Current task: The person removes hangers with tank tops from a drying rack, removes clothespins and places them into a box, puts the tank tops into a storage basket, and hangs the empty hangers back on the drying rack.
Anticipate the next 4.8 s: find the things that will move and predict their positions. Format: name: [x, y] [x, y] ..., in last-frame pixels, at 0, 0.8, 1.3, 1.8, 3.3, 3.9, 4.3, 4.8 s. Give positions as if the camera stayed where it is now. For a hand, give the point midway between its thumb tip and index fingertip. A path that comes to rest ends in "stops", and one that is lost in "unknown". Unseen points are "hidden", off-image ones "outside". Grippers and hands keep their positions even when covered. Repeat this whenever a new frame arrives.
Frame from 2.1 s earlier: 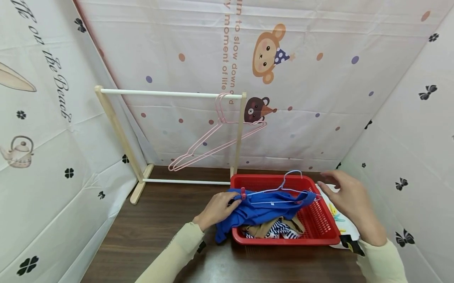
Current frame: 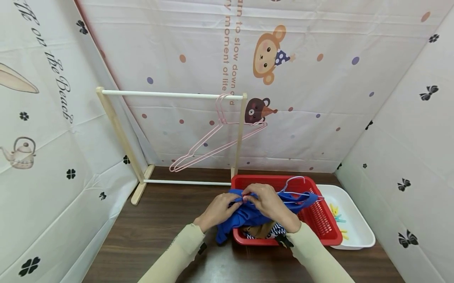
red clothespin: [245, 198] [256, 186] [286, 176] [313, 175] [339, 198] [338, 207] [336, 209] hidden
light blue wire hanger: [286, 196] [265, 200] [279, 196] stops
blue tank top: [252, 215] [258, 211] stops
right hand: [245, 198] [257, 187] [287, 179] [313, 178] [338, 200] [338, 210] [338, 213] [335, 204]

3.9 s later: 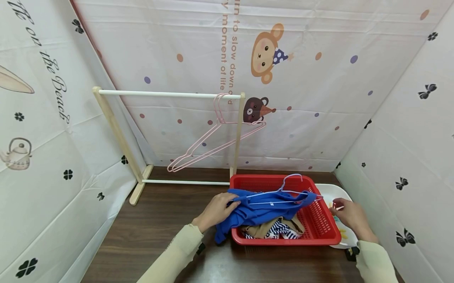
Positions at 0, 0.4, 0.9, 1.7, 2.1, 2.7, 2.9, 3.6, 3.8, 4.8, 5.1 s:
right hand: [336, 209] [336, 212] [334, 203] [317, 193] [310, 195] [310, 197] [313, 197] [316, 198] [315, 198] [324, 199] [329, 201]

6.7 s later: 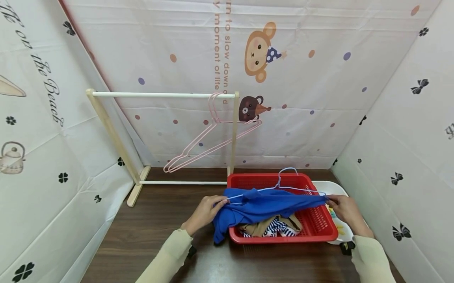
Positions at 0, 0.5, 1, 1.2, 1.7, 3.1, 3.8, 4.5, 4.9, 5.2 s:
left hand: [229, 203] [229, 203] [230, 203] [229, 203] [231, 200] [245, 195] [227, 198] [217, 204] [218, 207] [221, 209]
right hand: [331, 202] [324, 198] [323, 195] [323, 194] [322, 197] stops

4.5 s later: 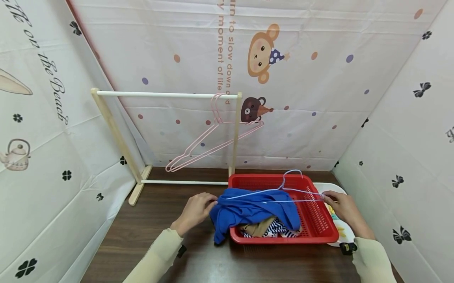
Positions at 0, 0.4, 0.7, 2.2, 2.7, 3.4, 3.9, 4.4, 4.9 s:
light blue wire hanger: [279, 194] [279, 194] [279, 194] [272, 191] [261, 184] [240, 170] [224, 163] [206, 154] [184, 145]
left hand: [218, 204] [219, 206] [222, 208] [229, 198] [216, 194] [192, 186] [173, 182] [154, 179] [133, 176]
right hand: [325, 199] [325, 199] [325, 199] [318, 201] [323, 207] stops

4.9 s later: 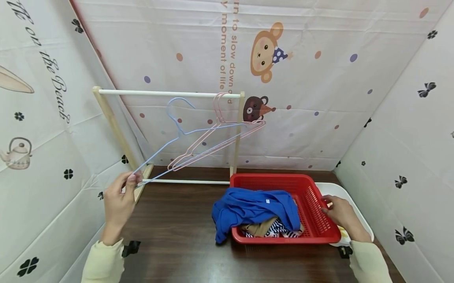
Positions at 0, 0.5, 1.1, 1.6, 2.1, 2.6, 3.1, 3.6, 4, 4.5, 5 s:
light blue wire hanger: [187, 145] [178, 141] [186, 136] [198, 134] [212, 129] [221, 128] [222, 128] [222, 132] stops
left hand: [135, 176] [128, 174] [139, 168] [153, 162] [167, 154] [179, 151] [183, 152] [184, 151] [180, 151] [188, 155] [212, 176]

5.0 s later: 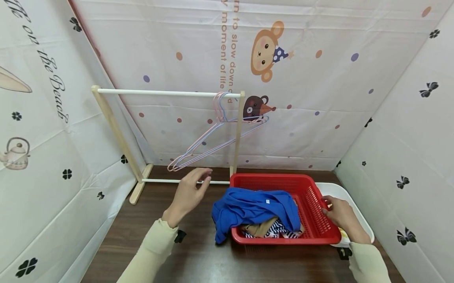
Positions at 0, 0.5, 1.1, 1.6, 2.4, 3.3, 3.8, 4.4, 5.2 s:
blue tank top: [255, 208] [255, 208] [257, 208] [257, 208] [256, 208] [256, 204] [266, 207] [264, 208] [261, 208]
left hand: [212, 176] [230, 198] [254, 209] [250, 210] [226, 209] [233, 193] [256, 195] [245, 192] [235, 196]

